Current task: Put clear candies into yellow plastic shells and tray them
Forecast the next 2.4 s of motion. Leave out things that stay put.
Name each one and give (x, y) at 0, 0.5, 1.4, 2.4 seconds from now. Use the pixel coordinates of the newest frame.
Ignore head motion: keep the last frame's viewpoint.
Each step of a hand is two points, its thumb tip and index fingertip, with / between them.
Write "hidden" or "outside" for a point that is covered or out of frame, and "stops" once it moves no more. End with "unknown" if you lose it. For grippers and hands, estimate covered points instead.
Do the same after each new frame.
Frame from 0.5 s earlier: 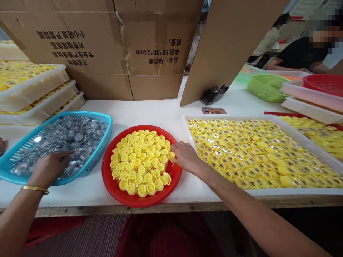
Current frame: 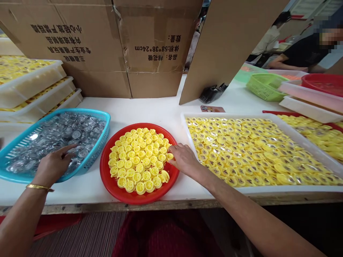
yellow plastic shell: (165, 176) (164, 176) (163, 167) (173, 166)
left hand: (73, 155)/(75, 146) (69, 152)/(71, 147) (89, 150)/(89, 145) (133, 169)/(135, 165)
right hand: (170, 160)/(170, 153) (166, 174)/(165, 173) (166, 162)/(166, 161) (170, 168)/(170, 162)

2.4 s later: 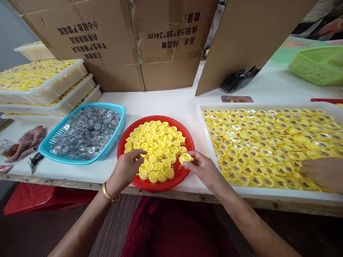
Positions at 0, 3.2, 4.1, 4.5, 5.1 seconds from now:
yellow plastic shell: (185, 158) (178, 160) (175, 162) (172, 163) (169, 163)
left hand: (146, 158)/(148, 155) (151, 161)/(149, 164) (126, 168)/(127, 170) (128, 166)/(127, 171) (161, 156)/(163, 156)
right hand: (182, 160)/(182, 154) (178, 164)/(177, 155) (173, 164)/(175, 157) (172, 165)/(172, 158) (168, 166)/(168, 159)

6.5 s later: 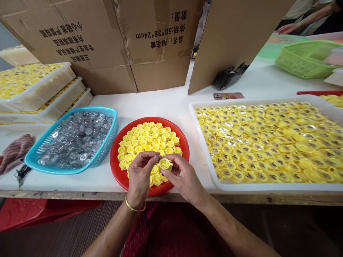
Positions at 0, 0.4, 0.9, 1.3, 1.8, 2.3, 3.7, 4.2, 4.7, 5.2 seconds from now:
yellow plastic shell: (165, 163) (165, 162) (167, 163) (168, 164) (169, 164) (169, 165) (219, 145) (276, 128) hidden hidden
clear round piece: (160, 156) (164, 162) (167, 162) (168, 163) (169, 164) (169, 164) (219, 144) hidden hidden hidden
left hand: (158, 157)/(155, 155) (161, 169)/(164, 163) (163, 170)/(168, 161) (165, 171)/(171, 162) (165, 172)/(173, 162) (165, 172)/(172, 163) (178, 163)/(171, 145) unknown
right hand: (162, 169)/(162, 159) (164, 167)/(162, 159) (166, 167)/(161, 154) (168, 170)/(160, 157) (168, 168)/(160, 153) (166, 169)/(160, 152) (222, 145)/(222, 136) (281, 120)/(282, 121) (282, 112)/(277, 113) (176, 155)/(176, 149)

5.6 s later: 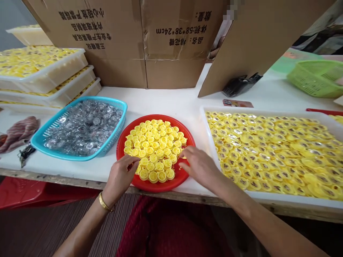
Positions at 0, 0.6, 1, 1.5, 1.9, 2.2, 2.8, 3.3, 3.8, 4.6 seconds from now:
yellow plastic shell: (170, 173) (174, 173) (178, 168) (183, 161) (191, 158) (196, 154) (197, 156) (195, 152) (190, 158) (193, 161)
left hand: (138, 161)/(141, 161) (152, 167)/(157, 167) (182, 167)/(182, 169) (182, 157)/(184, 159) (188, 154)/(192, 156) (191, 149)/(197, 153) (187, 145)/(191, 148) (190, 150)/(192, 152) (185, 156)/(187, 159) (186, 149)/(188, 152)
right hand: (181, 164)/(181, 159) (174, 174)/(177, 170) (181, 172)/(181, 168) (180, 162)/(185, 160) (188, 158)/(193, 158) (194, 153)/(200, 155) (194, 157)/(201, 152) (190, 152)/(193, 147) (186, 161)/(191, 155) (191, 161)/(196, 156)

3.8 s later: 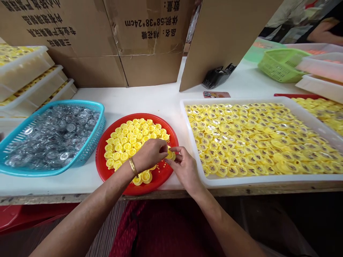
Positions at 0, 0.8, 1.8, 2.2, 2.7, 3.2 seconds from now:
yellow plastic shell: (170, 155) (175, 157) (167, 156) (168, 154) (164, 157) (155, 160)
left hand: (165, 153)/(167, 156) (166, 147)/(169, 149) (162, 152)/(163, 157) (156, 151)/(159, 153) (107, 140)/(114, 138) (82, 147)/(84, 150)
right hand: (166, 158)/(171, 151) (171, 158)/(177, 152) (163, 157)/(165, 150) (164, 157)/(168, 150) (161, 157)/(163, 151) (158, 155)/(157, 154)

